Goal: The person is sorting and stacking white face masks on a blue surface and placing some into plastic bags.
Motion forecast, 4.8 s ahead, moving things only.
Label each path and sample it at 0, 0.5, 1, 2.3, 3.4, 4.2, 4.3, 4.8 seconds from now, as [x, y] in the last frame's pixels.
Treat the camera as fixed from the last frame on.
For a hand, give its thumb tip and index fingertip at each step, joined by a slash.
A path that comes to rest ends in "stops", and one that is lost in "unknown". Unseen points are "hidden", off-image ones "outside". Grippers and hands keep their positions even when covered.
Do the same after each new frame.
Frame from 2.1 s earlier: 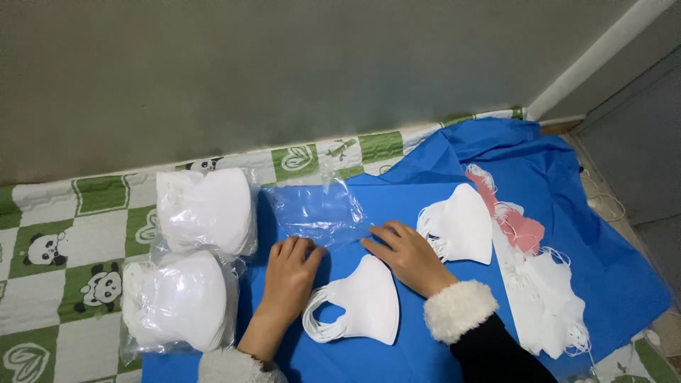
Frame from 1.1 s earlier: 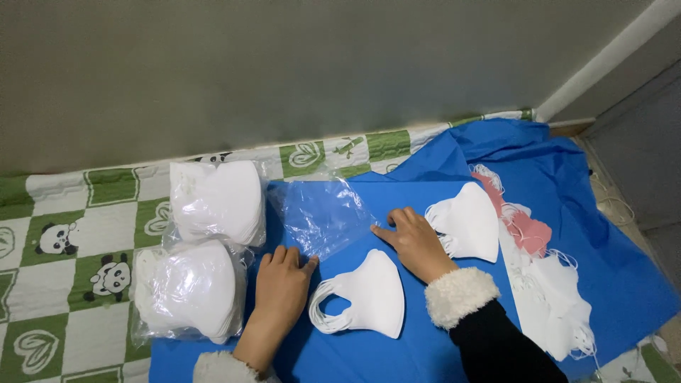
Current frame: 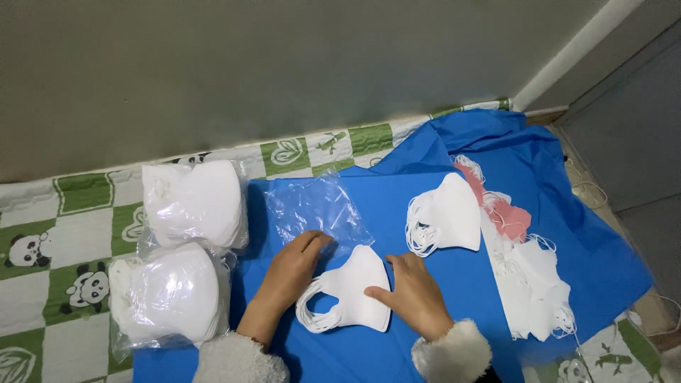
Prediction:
clear plastic bag: [316, 213] [320, 215] [331, 223] [329, 222] [330, 223] [328, 218] stops
stack of white face masks: [354, 290] [357, 291] [341, 305] [348, 294] [346, 283] [346, 268] [345, 267] [344, 261]
left hand: [318, 258]/[330, 239] [322, 251]/[329, 235] [334, 261]/[339, 247] [332, 264]/[339, 248] [316, 270]/[313, 256] [307, 271]/[308, 263] [306, 270]/[307, 262] [306, 277]/[303, 262]
right hand: [369, 291]/[390, 260] [372, 293]/[385, 271] [366, 298]/[360, 276] [362, 283]/[361, 253] [360, 280]/[353, 256] [360, 300]/[346, 266] [358, 300]/[347, 264] [353, 283]/[328, 260]

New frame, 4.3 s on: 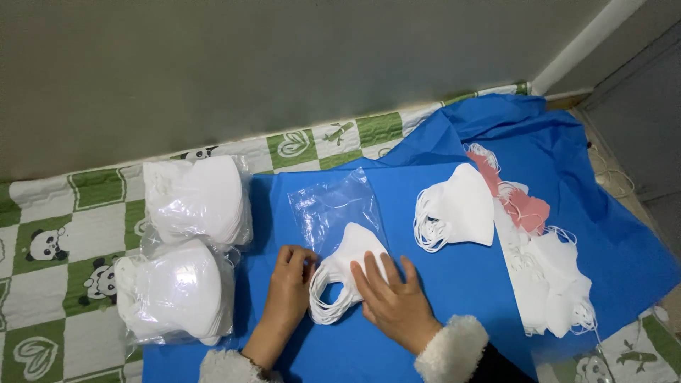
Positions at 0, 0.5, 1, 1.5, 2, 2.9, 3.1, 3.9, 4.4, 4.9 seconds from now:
clear plastic bag: [335, 213] [336, 213] [333, 211] [335, 210] [336, 211] [334, 209] [337, 208] [350, 226] [349, 231] [352, 232]
stack of white face masks: [352, 265] [351, 258] [349, 242] [349, 241] [348, 243] [356, 237] [355, 237] [358, 228] [358, 231] [356, 226]
left hand: [313, 267]/[314, 259] [314, 274]/[310, 259] [317, 273]/[322, 252] [308, 291]/[319, 274] [335, 284]/[330, 259] [347, 262]/[354, 232] [345, 258]/[349, 232] [361, 263]/[366, 255] [335, 291]/[330, 266] [322, 271]/[324, 255]
right hand: [366, 297]/[355, 262] [361, 281]/[335, 257] [335, 270]/[327, 232] [338, 268]/[329, 234] [345, 286]/[355, 244] [396, 290]/[385, 272] [361, 298]/[351, 268] [365, 310]/[357, 290] [358, 311]/[348, 280] [364, 312]/[348, 285]

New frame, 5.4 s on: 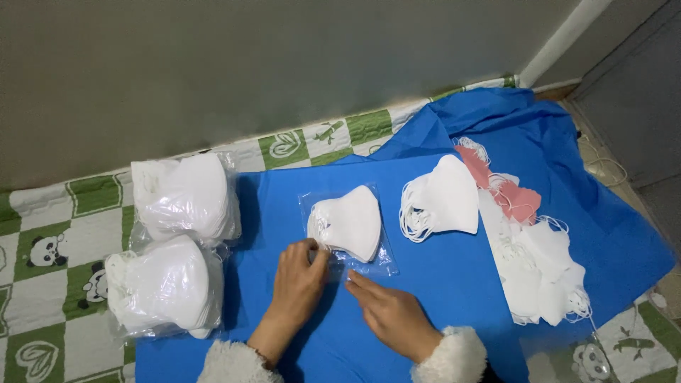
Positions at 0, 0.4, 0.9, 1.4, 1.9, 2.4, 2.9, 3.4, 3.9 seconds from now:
left hand: [325, 262]/[326, 249] [368, 257]/[361, 219] [335, 260]/[332, 225] [318, 261]/[323, 231] [320, 262]/[321, 243] [349, 277]/[354, 249] [350, 277]/[354, 257] [351, 280]/[346, 277] [353, 277]/[349, 272]
right hand: [368, 309]/[348, 286] [372, 312]/[361, 286] [378, 304]/[369, 283] [362, 257]/[350, 225] [371, 256]/[355, 228] [397, 275]/[398, 261] [395, 271]/[395, 270] [398, 290]/[397, 290] [400, 297]/[397, 295]

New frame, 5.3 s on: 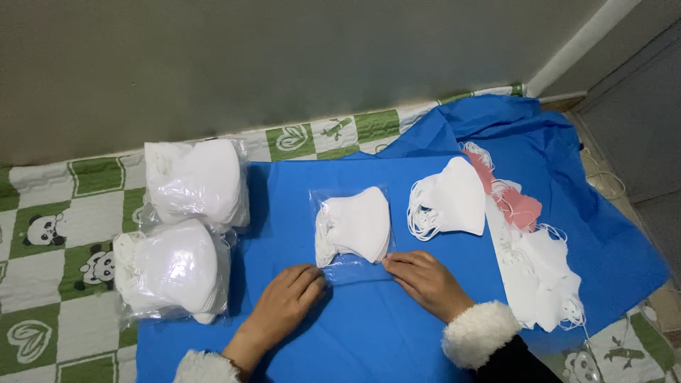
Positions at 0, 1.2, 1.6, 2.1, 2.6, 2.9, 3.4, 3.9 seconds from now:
clear plastic bag: [352, 232] [356, 223] [356, 225] [358, 227] [363, 257] [352, 280] [359, 265] [331, 275]
stack of white face masks: [355, 224] [360, 223] [358, 224] [360, 226] [366, 252] [356, 278] [359, 266] [328, 277]
left hand: [321, 295]/[325, 279] [323, 247]/[309, 257] [333, 251]/[311, 241] [332, 256]/[315, 260] [325, 297]/[319, 293] [339, 291]/[364, 294] [293, 281]/[333, 268] [318, 316]/[320, 283]
right hand: [393, 280]/[384, 265] [384, 244]/[393, 232] [390, 246]/[389, 243] [393, 249]/[391, 248] [405, 272]/[405, 271] [399, 290]/[401, 290] [395, 291]/[397, 297] [331, 338]/[327, 334]

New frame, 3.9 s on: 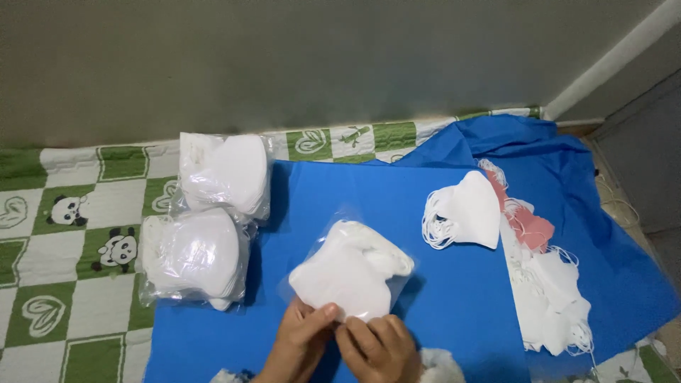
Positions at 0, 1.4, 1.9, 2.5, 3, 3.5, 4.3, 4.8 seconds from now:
clear plastic bag: [347, 272] [203, 249] [202, 250] stops
stack of white face masks: [345, 273] [200, 248] [199, 248] [194, 253] stops
white face mask: [473, 210] [473, 210] [473, 210] [475, 207] [477, 208] [478, 208] [487, 210] [399, 243]
left hand: [333, 310]/[335, 279] [211, 265]/[189, 226] [234, 245]/[209, 218] [340, 323]/[332, 278] [392, 289]/[396, 260] [390, 287]/[393, 262] [388, 286]/[391, 258] [349, 244]/[351, 235]
right hand: [343, 333]/[340, 329] [420, 300]/[417, 285] [471, 280]/[471, 269] [478, 229]/[497, 209] [478, 231]/[497, 214] [482, 231]/[502, 206] [504, 230]/[514, 226] [420, 258]/[423, 240]

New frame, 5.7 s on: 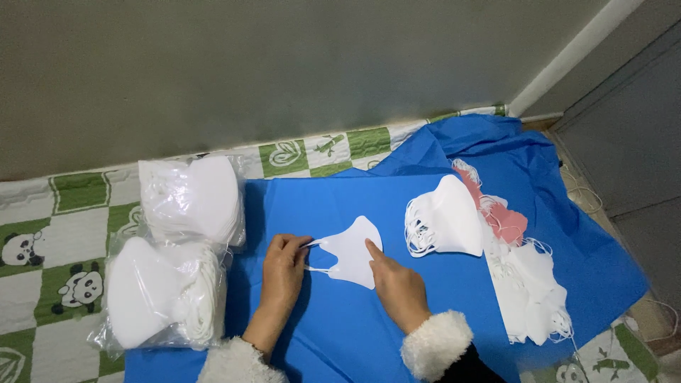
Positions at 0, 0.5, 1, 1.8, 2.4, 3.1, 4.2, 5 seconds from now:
white face mask: [355, 252] [353, 251] [353, 251] [354, 252] [351, 229] [344, 249] [352, 253] [355, 250]
white face mask: [453, 216] [453, 216] [452, 215] [453, 222] [380, 258] [350, 249] [354, 252] [357, 249]
white face mask: hidden hidden hidden hidden [454, 211] [454, 211] [452, 212] [432, 238]
left hand: [306, 252]/[310, 241] [301, 248]/[305, 237] [304, 247]/[306, 239] [305, 253]/[304, 238] [341, 275]/[340, 243] [304, 246]/[303, 238] [305, 246]/[302, 238] [339, 264]/[329, 229]
right hand: [374, 266]/[369, 242] [378, 268]/[377, 243] [460, 233]/[480, 217] [476, 241]/[483, 234] [408, 274]/[413, 247] [370, 264]/[374, 236] [455, 226]/[476, 213] [447, 258]/[453, 228]

